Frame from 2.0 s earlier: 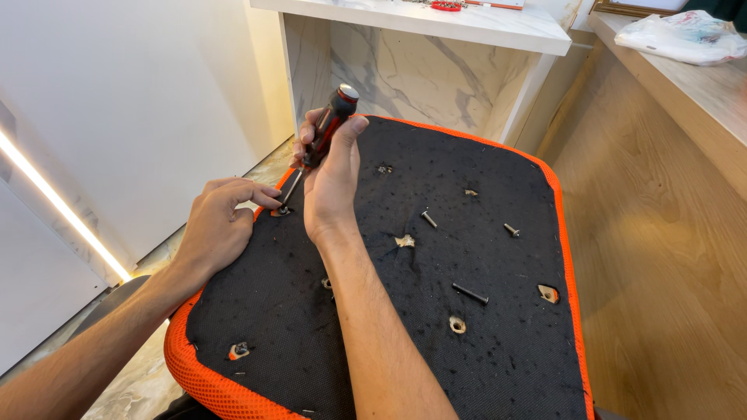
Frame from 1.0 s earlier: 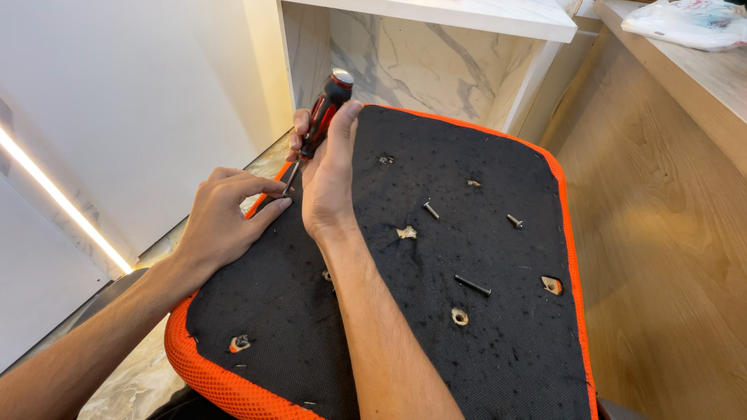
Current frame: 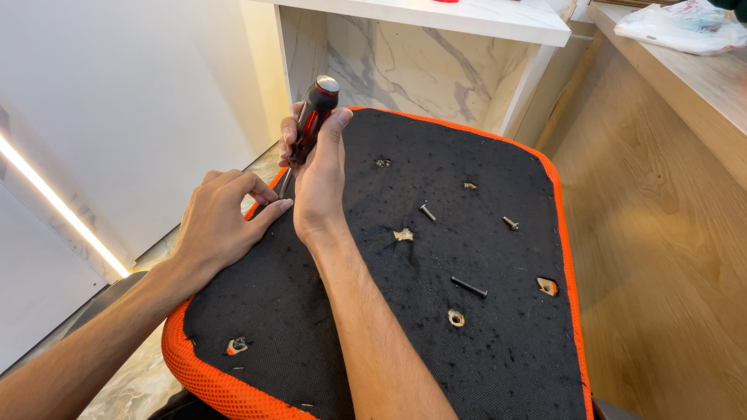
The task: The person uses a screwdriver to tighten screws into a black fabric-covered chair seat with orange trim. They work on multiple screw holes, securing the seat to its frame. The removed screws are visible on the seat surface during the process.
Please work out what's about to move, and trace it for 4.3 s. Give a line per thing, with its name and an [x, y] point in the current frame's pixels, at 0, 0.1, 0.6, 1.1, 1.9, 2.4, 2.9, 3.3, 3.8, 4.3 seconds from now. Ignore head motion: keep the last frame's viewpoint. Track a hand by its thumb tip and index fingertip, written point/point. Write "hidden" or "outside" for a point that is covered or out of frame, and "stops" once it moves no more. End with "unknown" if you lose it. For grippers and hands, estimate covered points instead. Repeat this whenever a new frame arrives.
left hand: [284, 208]/[267, 204] [283, 209]/[271, 199] [283, 206]/[273, 199] [279, 212]/[269, 201] [283, 207]/[266, 186] [275, 209]/[276, 184] [283, 206]/[273, 186] [278, 208]/[275, 184] [280, 206]/[272, 186] [277, 209]/[277, 195]
right hand: [351, 107]/[292, 113] [340, 109]/[305, 114] [342, 105]/[290, 106] [351, 107]/[299, 113] [340, 108]/[284, 114] [324, 112]/[298, 116] [340, 109]/[287, 114] [347, 109]/[284, 119] [327, 113]/[300, 122] [345, 109]/[287, 115]

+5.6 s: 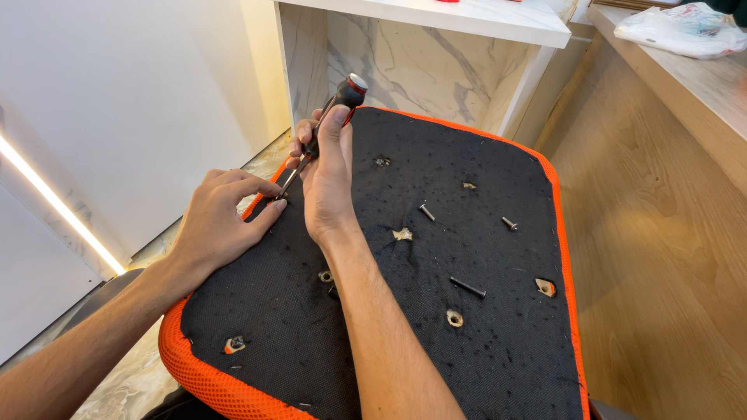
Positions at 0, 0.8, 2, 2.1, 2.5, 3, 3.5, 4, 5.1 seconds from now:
red and black screwdriver: [328, 120] [321, 120] [321, 115] [320, 114] [316, 114] [318, 119] [344, 129] [302, 119] [280, 107]
right hand: [347, 108]/[313, 118] [359, 115]/[299, 122] [339, 112]/[307, 122] [337, 112]/[302, 119] [343, 114]/[303, 121] [360, 113]/[298, 127] [386, 122]/[331, 127] [325, 113]/[285, 126] [282, 110]/[263, 96]

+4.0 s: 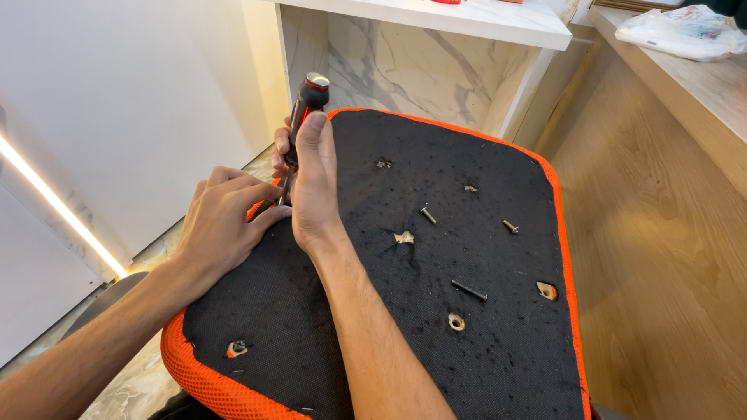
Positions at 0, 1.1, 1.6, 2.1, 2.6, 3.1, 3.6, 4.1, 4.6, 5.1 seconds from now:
red and black screwdriver: [301, 121] [280, 110] [292, 112] [303, 111] [294, 123] [330, 126] [312, 121] [313, 120] [323, 130] [321, 127]
right hand: [324, 115]/[285, 128] [282, 113]/[262, 99] [283, 121]/[282, 103] [307, 119]/[294, 120] [330, 115]/[274, 128] [366, 123]/[309, 127] [350, 122]/[293, 129] [337, 121]/[302, 132] [361, 117]/[299, 133] [365, 122]/[306, 134]

